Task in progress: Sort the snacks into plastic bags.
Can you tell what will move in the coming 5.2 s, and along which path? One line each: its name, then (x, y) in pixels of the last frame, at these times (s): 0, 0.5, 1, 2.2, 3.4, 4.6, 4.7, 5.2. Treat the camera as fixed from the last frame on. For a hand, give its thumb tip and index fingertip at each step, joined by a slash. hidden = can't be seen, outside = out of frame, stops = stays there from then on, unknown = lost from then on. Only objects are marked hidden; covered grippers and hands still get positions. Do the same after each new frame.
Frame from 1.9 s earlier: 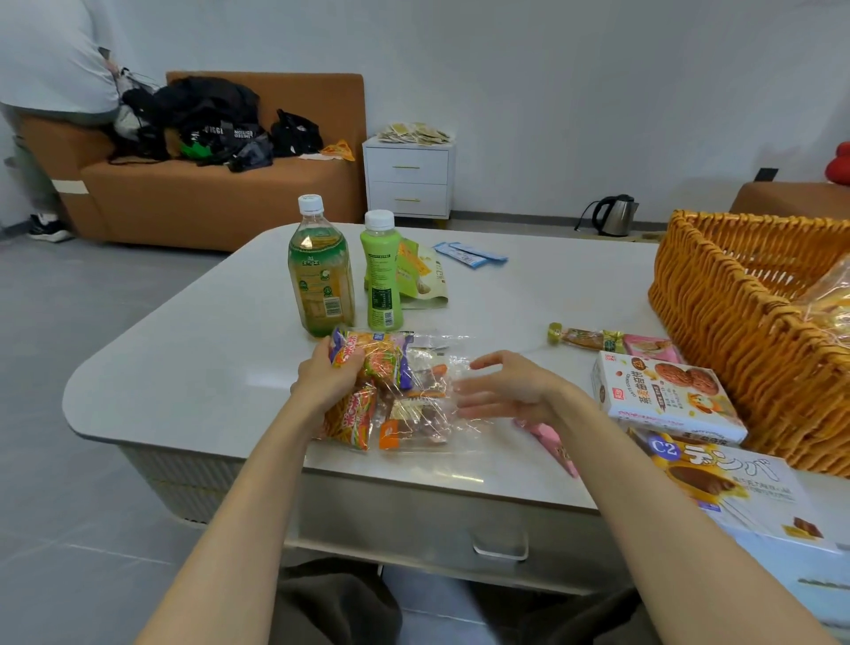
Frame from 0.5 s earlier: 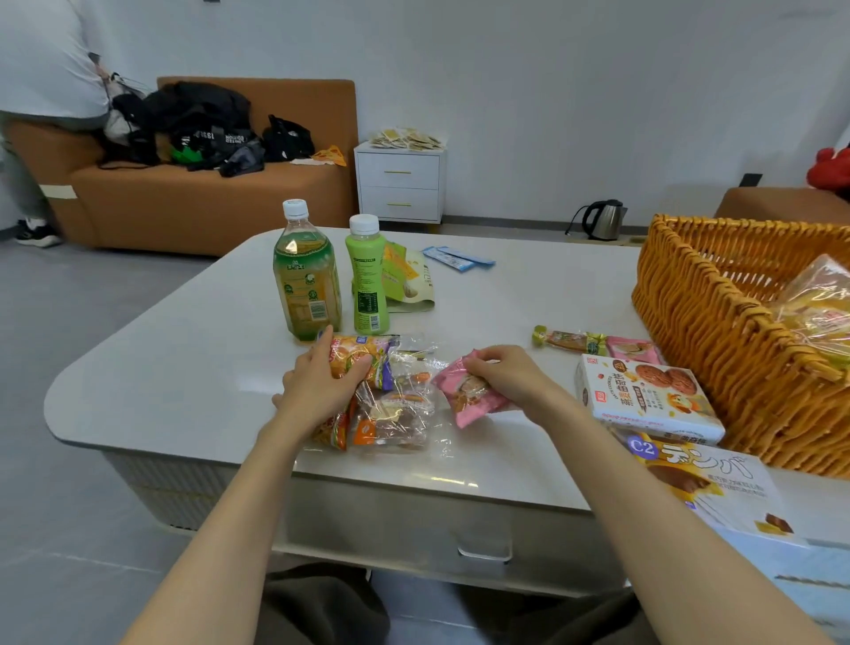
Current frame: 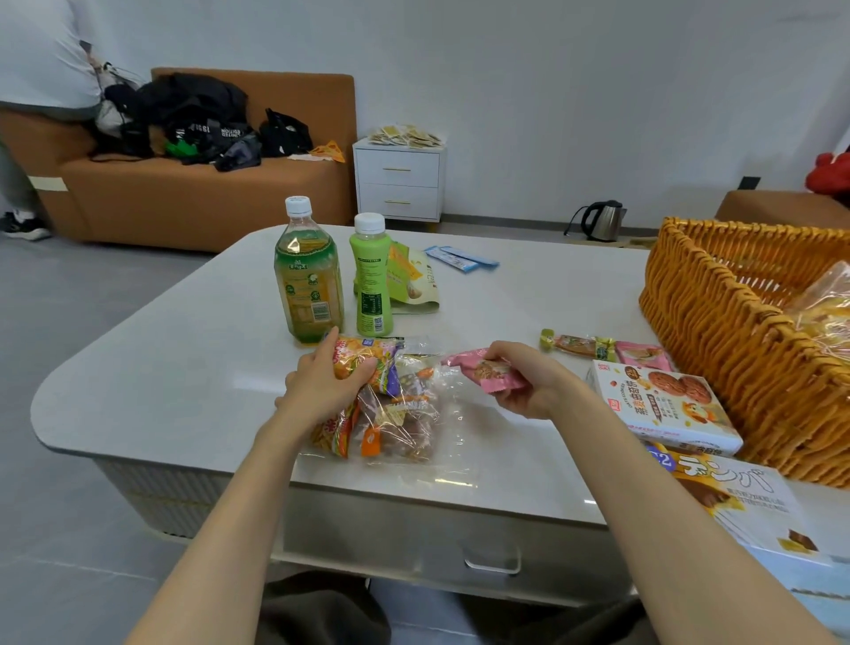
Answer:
clear plastic bag of snacks: (382, 403) (384, 406) (383, 405) (371, 401) (394, 418) (388, 413) (387, 408) (373, 408)
pink snack packet: (487, 371) (426, 382) (412, 380) hidden (442, 398) hidden hidden hidden
pink snack packet: (643, 356) (643, 356) (643, 356) (623, 342) (504, 381) (434, 384) (429, 381) (402, 378)
left hand: (373, 355)/(332, 326) (373, 357)/(332, 329) (388, 351)/(337, 323) (484, 345)/(474, 315) (465, 340)/(471, 342) (388, 340)/(375, 344) (350, 342)/(340, 336) (350, 346)/(321, 338)
right hand: (482, 362)/(479, 365) (445, 382)/(431, 369) (435, 381)/(439, 373) (623, 349)/(629, 338) (492, 364)/(493, 352) (445, 381)/(442, 379) (440, 371)/(442, 373) (421, 368)/(418, 363)

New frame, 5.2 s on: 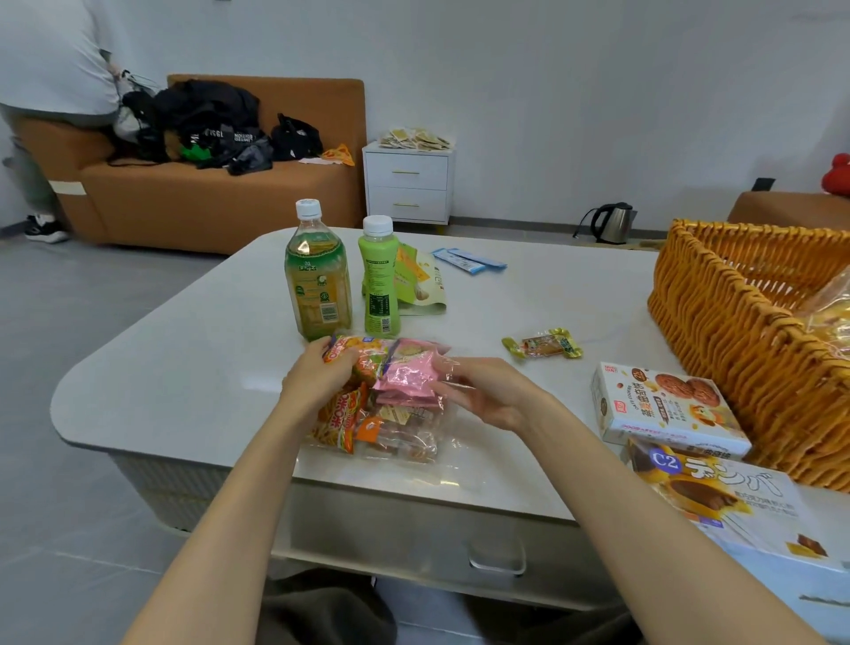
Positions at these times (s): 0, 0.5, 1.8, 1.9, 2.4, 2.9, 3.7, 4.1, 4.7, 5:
clear plastic bag of snacks: (381, 404) (393, 406) (397, 402) (394, 403) (397, 399) (388, 397) (386, 395) (384, 399) (399, 408) (402, 395)
pink snack packet: (410, 374) (417, 377) (422, 372) (421, 372) (423, 370) (424, 367) (427, 366) (427, 372) (435, 376) (438, 370)
brown snack bar with yellow-green ends: (542, 346) (542, 346) (500, 430) (492, 430) (443, 430) (403, 421) (377, 417) (364, 416) (387, 423) (393, 413)
left hand: (360, 343)/(332, 335) (365, 343)/(338, 320) (369, 347)/(348, 330) (367, 349)/(346, 331) (355, 346)/(346, 327) (335, 359)/(336, 338) (337, 362)/(334, 344) (349, 351)/(338, 329) (438, 356)/(421, 339) (442, 352)/(422, 340)
right hand: (429, 365)/(426, 360) (497, 358)/(490, 353) (497, 416)/(491, 414) (491, 416)/(480, 412) (457, 418)/(450, 410) (437, 424)/(435, 414) (421, 412)/(421, 412) (416, 417)/(424, 419) (443, 337)/(442, 326) (429, 350)/(436, 336)

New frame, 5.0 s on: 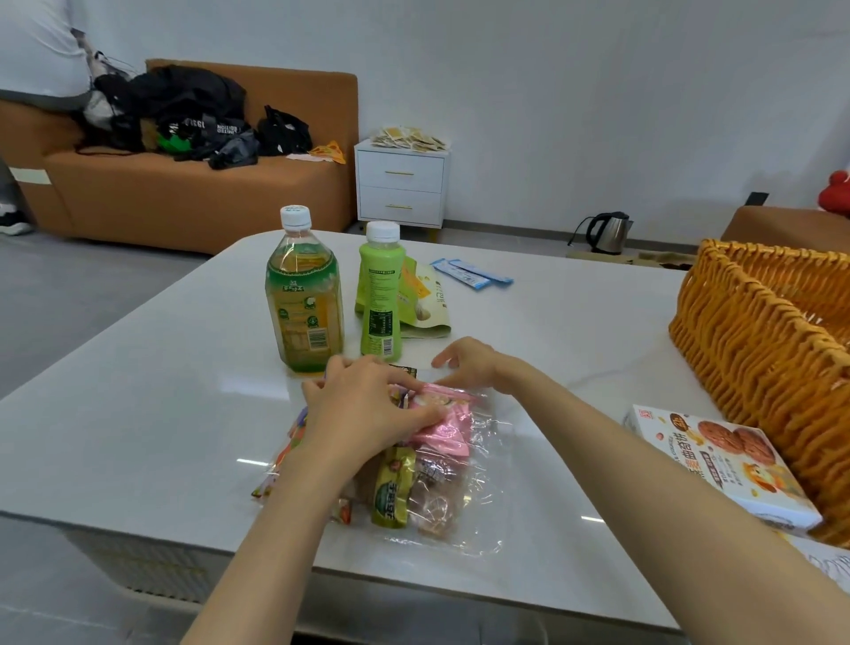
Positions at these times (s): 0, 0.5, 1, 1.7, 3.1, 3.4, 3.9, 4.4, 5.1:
clear plastic bag of snacks: (401, 455) (402, 459) (393, 461) (369, 445) (383, 449) (382, 442) (383, 451) (380, 450) (396, 432)
pink snack packet: (445, 424) (443, 427) (437, 424) (452, 409) (435, 414) (428, 405) (448, 405) (439, 427) (460, 422)
brown snack bar with yellow-green ends: (390, 483) (389, 486) (381, 483) (315, 471) (356, 464) (343, 472) (356, 458) (362, 470) (338, 431)
white seaweed snack packet: (409, 374) (458, 371) (525, 372) (574, 457) (506, 507) (431, 495) (393, 443) (372, 437) (388, 412)
left hand: (451, 402)/(423, 381) (448, 405)/(425, 381) (431, 366)/(412, 324) (494, 449)/(506, 420) (355, 381)/(351, 354) (336, 396)/(332, 371) (334, 398)/(333, 375) (355, 411)/(345, 374) (436, 521)/(483, 469)
right hand: (428, 386)/(435, 367) (482, 381)/(480, 369) (537, 375)/(534, 363) (548, 401)/(551, 388) (510, 463)/(485, 445) (463, 477)/(445, 474) (440, 444)/(438, 451) (415, 443)/(427, 445) (513, 423)/(502, 420)

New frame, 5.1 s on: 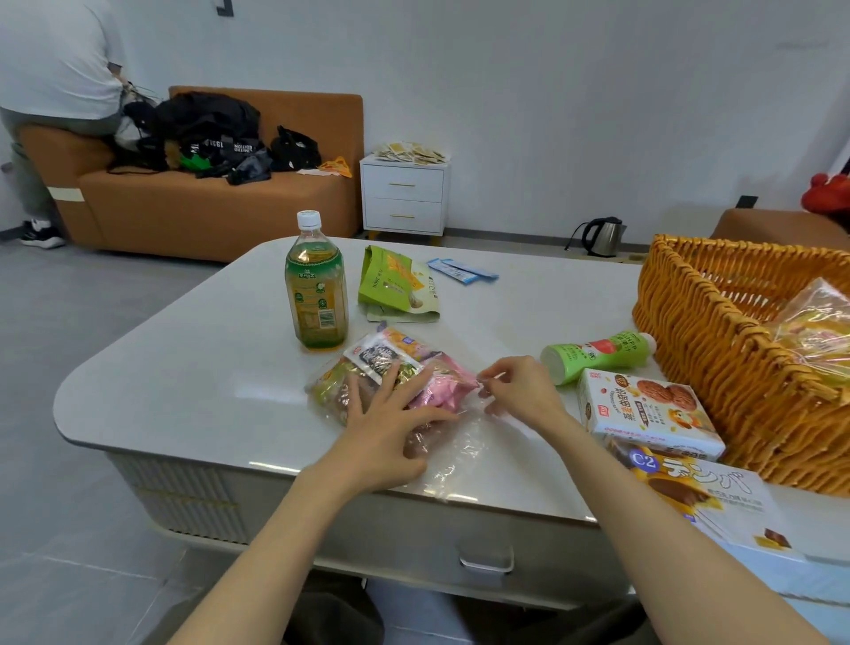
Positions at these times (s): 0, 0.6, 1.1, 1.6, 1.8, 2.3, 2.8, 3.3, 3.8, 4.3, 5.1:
clear plastic bag of snacks: (394, 392) (441, 392) (440, 390) (437, 401) (436, 400) (419, 402) (419, 409) (420, 404) (436, 399) (443, 408) (443, 405)
pink snack packet: (446, 383) (467, 397) (464, 400) (459, 415) (459, 413) (445, 418) (446, 421) (447, 418) (492, 412) (502, 402) (499, 398)
brown snack bar with yellow-green ends: (348, 391) (398, 375) (397, 376) (393, 384) (390, 385) (375, 392) (373, 390) (376, 382) (382, 394) (399, 412) hidden
white seaweed snack packet: (384, 359) (437, 362) (437, 363) (432, 373) (429, 372) (414, 379) (413, 380) (415, 375) (437, 377) stops
yellow and blue snack packet: hidden (507, 393) (507, 393) (507, 393) (507, 393) (507, 393) (507, 393) (490, 377) (584, 474) (483, 471) (418, 426)
left hand: (423, 451)/(460, 412) (383, 502)/(429, 448) (369, 481)/(391, 476) (376, 444)/(372, 457) (378, 444)/(369, 455) (367, 440)/(354, 456) (394, 471)/(369, 449) (398, 427)/(402, 420) (473, 412)/(472, 408) (367, 385)/(361, 357) (383, 388)/(366, 369)
right hand: (490, 384)/(481, 382) (556, 453)/(495, 412) (513, 444)/(492, 425) (505, 451)/(480, 444) (504, 441)/(482, 440) (494, 433)/(477, 450) (513, 390)/(507, 371) (500, 382)/(503, 371) (572, 438)/(568, 451) (496, 470)/(482, 449) (441, 432)/(440, 442)

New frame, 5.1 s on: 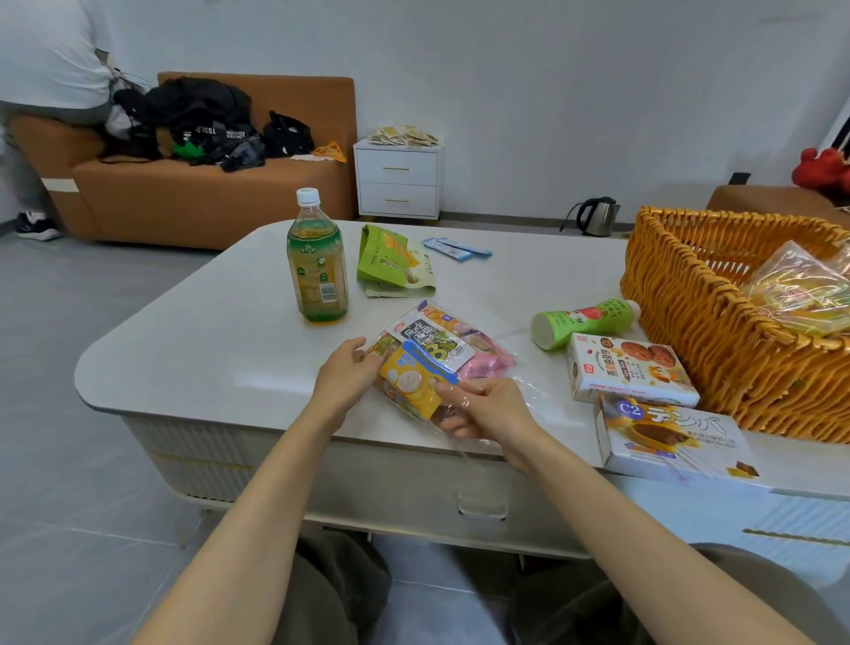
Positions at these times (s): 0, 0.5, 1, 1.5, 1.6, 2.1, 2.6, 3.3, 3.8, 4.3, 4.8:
clear plastic bag of snacks: (436, 366) (430, 358) (435, 363) (418, 373) (414, 373) (417, 375) (418, 375) (428, 369) (436, 371) (432, 362) (429, 363)
pink snack packet: (487, 358) (475, 367) (477, 373) (442, 384) (439, 387) (444, 393) (446, 393) (455, 377) (456, 391) (449, 392) (443, 393)
white seaweed snack packet: (434, 340) (426, 338) (434, 342) (418, 349) (416, 349) (419, 352) (419, 353) (428, 344) stops
yellow and blue snack packet: (413, 375) (387, 355) (407, 367) (383, 367) (379, 367) (376, 371) (376, 373) (385, 362) (398, 361) (396, 345) (395, 343)
left hand: (380, 352)/(364, 337) (418, 446)/(470, 363) (440, 437)/(464, 424) (381, 457)/(384, 408) (365, 445)/(362, 440) (374, 406)/(377, 407) (383, 411)/(367, 408) (365, 401)/(371, 401) (394, 377)/(383, 337) (433, 369)/(416, 340) (417, 366)/(392, 340)
right hand: (434, 387)/(434, 396) (546, 383)/(515, 361) (525, 391)/(494, 352) (482, 422)/(451, 399) (478, 427)/(449, 409) (479, 404)/(469, 403) (472, 405)/(503, 394) (491, 375)/(491, 382) (492, 371)/(497, 337) (450, 364)/(441, 331) (460, 357)/(457, 332)

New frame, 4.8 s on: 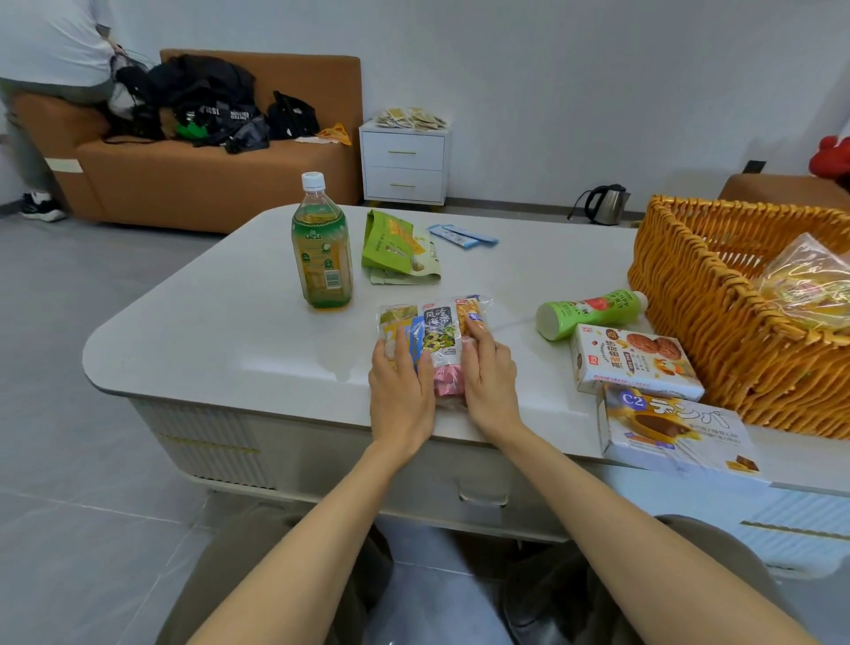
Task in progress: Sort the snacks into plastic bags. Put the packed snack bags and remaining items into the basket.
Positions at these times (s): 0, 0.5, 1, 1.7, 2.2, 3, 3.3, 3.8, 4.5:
clear plastic bag of snacks: (436, 348) (440, 342) (438, 349) (456, 331) (530, 230) outside outside outside (820, 242)
pink snack packet: (449, 379) (445, 378) (491, 348) (503, 309) (622, 286) outside outside hidden hidden
white seaweed snack packet: (440, 331) (442, 328) (447, 329) (451, 305) hidden hidden hidden hidden hidden
yellow and blue snack packet: (402, 328) (405, 325) (438, 360) (446, 340) hidden hidden hidden hidden hidden
left hand: (424, 352)/(399, 325) (428, 344)/(404, 312) (435, 370)/(429, 355) (416, 310)/(415, 314) (449, 195)/(468, 224) (707, 105)/(701, 138) (754, 205)/(739, 191) (759, 226)/(749, 220) (751, 235)/(741, 222)
right hand: (468, 343)/(465, 318) (456, 344)/(463, 313) (512, 340)/(528, 308) (485, 319)/(519, 293) (587, 225)/(622, 182) outside outside outside (832, 214)/outside

